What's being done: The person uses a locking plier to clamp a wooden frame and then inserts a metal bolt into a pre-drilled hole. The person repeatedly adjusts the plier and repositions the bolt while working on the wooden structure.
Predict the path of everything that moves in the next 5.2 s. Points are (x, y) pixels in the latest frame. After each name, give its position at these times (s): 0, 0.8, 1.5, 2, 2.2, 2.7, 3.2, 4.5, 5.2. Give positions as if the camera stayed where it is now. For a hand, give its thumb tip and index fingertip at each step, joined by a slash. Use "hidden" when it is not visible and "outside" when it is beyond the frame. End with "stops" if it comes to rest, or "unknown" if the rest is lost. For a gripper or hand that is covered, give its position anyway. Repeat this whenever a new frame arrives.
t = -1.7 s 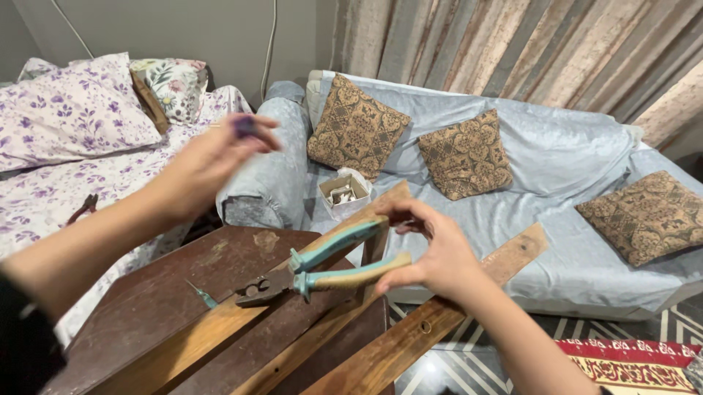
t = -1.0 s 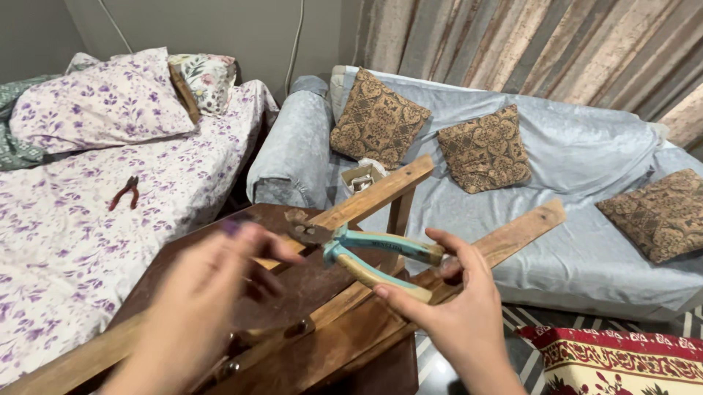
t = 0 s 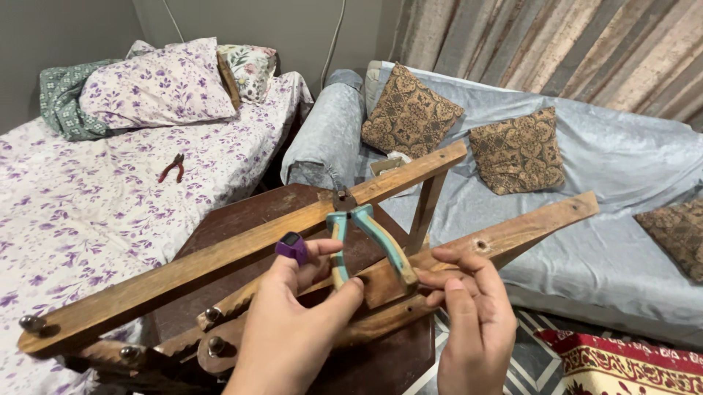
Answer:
teal and tan handled pliers: (357, 233) (318, 234) (318, 238) (305, 230) (291, 226) (269, 212) (288, 190) (353, 189) (381, 200)
left hand: (359, 281)/(335, 244) (351, 304)/(279, 224) (338, 292)/(273, 227) (301, 288)/(258, 219) (266, 283)/(242, 209) (206, 255)/(231, 181) (252, 160)/(297, 151) (372, 165)/(406, 178) (403, 189)/(424, 206)
right hand: (454, 280)/(442, 253) (393, 300)/(374, 273) (406, 285)/(383, 264) (408, 282)/(383, 258) (412, 282)/(388, 259) (438, 260)/(414, 241) (483, 190)/(464, 180) (408, 184)/(402, 149) (445, 208)/(417, 155)

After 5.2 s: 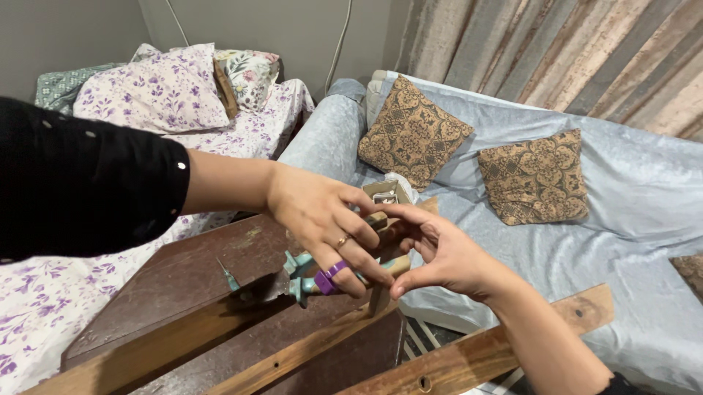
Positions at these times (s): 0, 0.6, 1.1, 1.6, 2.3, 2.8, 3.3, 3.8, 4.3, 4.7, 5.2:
teal and tan handled pliers: (313, 274) (323, 283) (319, 298) (312, 311) (274, 330) (215, 346) (197, 357) (186, 352) (182, 345) (179, 343) (169, 342)
left hand: (342, 263)/(362, 291) (228, 180)/(232, 171) (149, 299)/(167, 291) (205, 344)/(195, 308) outside/(225, 376) outside/(131, 337) outside/(103, 350) outside/(99, 362) outside/(93, 358) outside/(95, 331) outside/(84, 328)
right hand: (396, 292)/(377, 211) (394, 330)/(410, 244) (378, 366)/(403, 276) outside/(406, 327) outside/(368, 371) (337, 386)/outside outside outside outside outside outside

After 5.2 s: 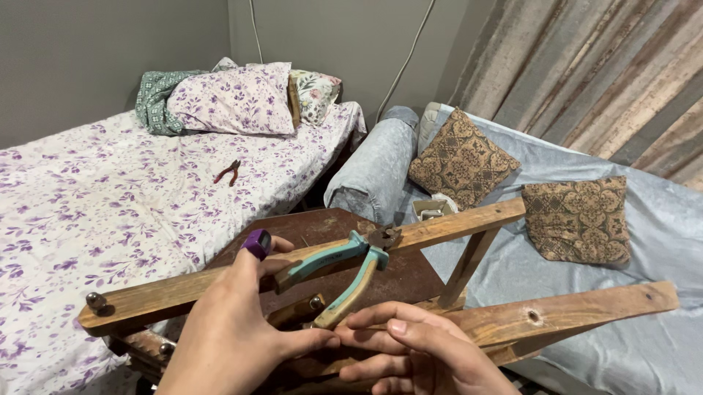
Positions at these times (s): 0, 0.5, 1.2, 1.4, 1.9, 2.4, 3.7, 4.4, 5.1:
teal and tan handled pliers: (349, 263) (343, 257) (332, 240) (324, 242) (313, 233) (351, 220) (397, 235) (421, 251) (432, 266)
small metal bolt: hidden hidden hidden hidden hidden (363, 266) (357, 287) (358, 281) hidden
left hand: (330, 335)/(282, 247) (310, 323)/(269, 258) (280, 290)/(266, 236) (275, 284)/(270, 226) (250, 260)/(279, 210) (321, 201)/(358, 168) (420, 201)/(445, 205) (460, 195)/(495, 187) (316, 217)/(307, 218)
right hand: (395, 323)/(355, 317) (420, 295)/(368, 301) (450, 299)/(402, 296) (458, 297)/(414, 293) (472, 276)/(432, 279) (490, 254)/(453, 260) (447, 219)/(415, 177) (485, 253)/(458, 207) (490, 303)/(500, 239)

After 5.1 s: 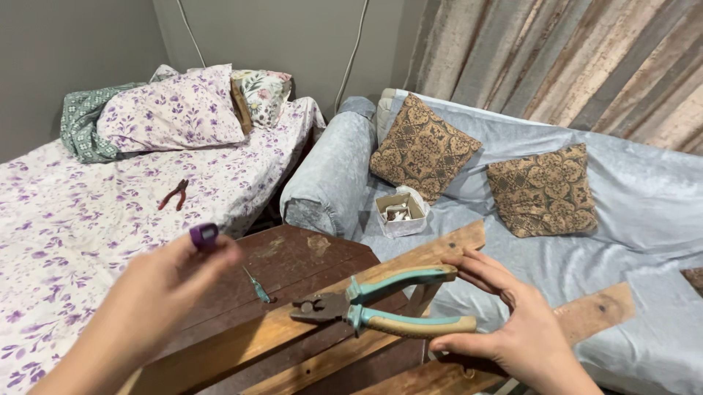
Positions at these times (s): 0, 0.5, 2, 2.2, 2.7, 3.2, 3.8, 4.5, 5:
teal and tan handled pliers: (373, 304) (367, 302) (339, 342) (350, 333) (350, 324) (368, 244) (324, 221) stops
left hand: (232, 265)/(228, 263) (212, 314)/(184, 319) (229, 281)/(213, 276) (239, 286)/(227, 285) (237, 285)/(229, 288) (235, 297)/(225, 295) (269, 284)/(249, 252) (316, 188)/(295, 148) (304, 195)/(287, 160)
right hand: (439, 345)/(449, 262) (413, 361)/(453, 292) outside/(406, 352) outside/(380, 391) (367, 378)/outside (417, 209)/(433, 206) (344, 151)/(347, 143) (364, 147)/(347, 115) (386, 159)/(371, 127)

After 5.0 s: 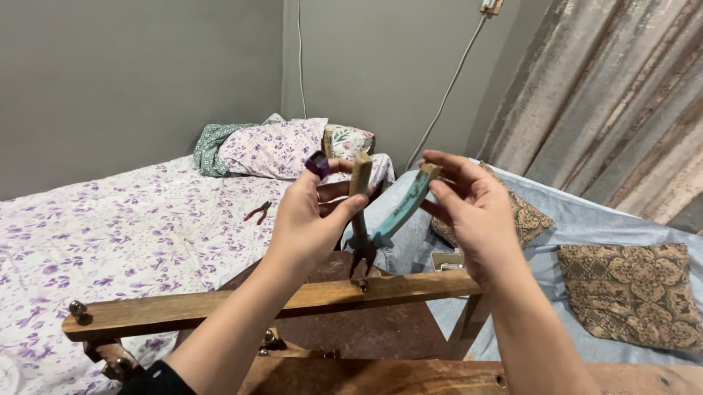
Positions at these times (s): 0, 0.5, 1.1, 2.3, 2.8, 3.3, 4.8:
left hand: (363, 198)/(355, 170) (358, 202)/(351, 175) (407, 239)/(348, 179) (400, 227)/(354, 174) (401, 212)/(345, 153) (390, 197)/(341, 150) (385, 186)/(367, 144)
right hand: (432, 180)/(424, 155) (427, 183)/(416, 160) (421, 185)/(416, 158) (403, 201)/(386, 172) (411, 188)/(400, 152) (411, 186)/(403, 145) (392, 204)/(392, 151)

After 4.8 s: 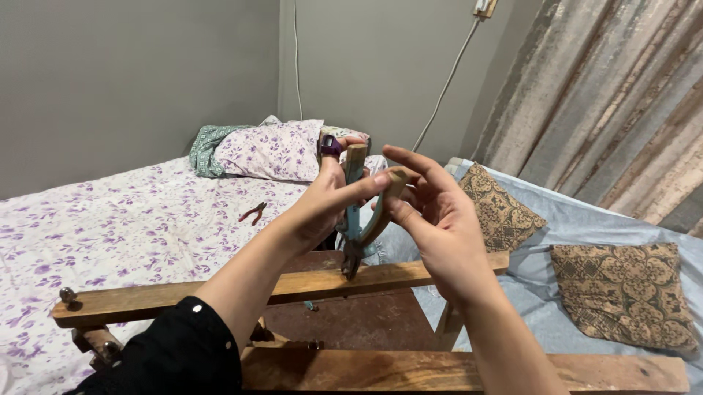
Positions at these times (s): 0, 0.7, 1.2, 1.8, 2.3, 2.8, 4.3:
teal and tan handled pliers: (361, 216) (359, 212) (349, 210) (358, 221) (359, 245) (377, 252) (362, 211)
small metal bolt: (349, 275) (346, 277) (347, 276) (349, 275) (356, 311) (359, 323) (355, 271)
left hand: (378, 182)/(362, 143) (385, 230)/(371, 177) (382, 201)/(355, 155) (375, 180)/(372, 161) (374, 197)/(377, 188) (345, 316)/(309, 246) (323, 294)/(291, 257)
right hand: (383, 199)/(385, 149) (366, 185)/(354, 125) (321, 176)/(339, 127) (348, 157)/(353, 144) (370, 183)/(325, 156) (408, 188)/(393, 166) (376, 160)/(340, 139)

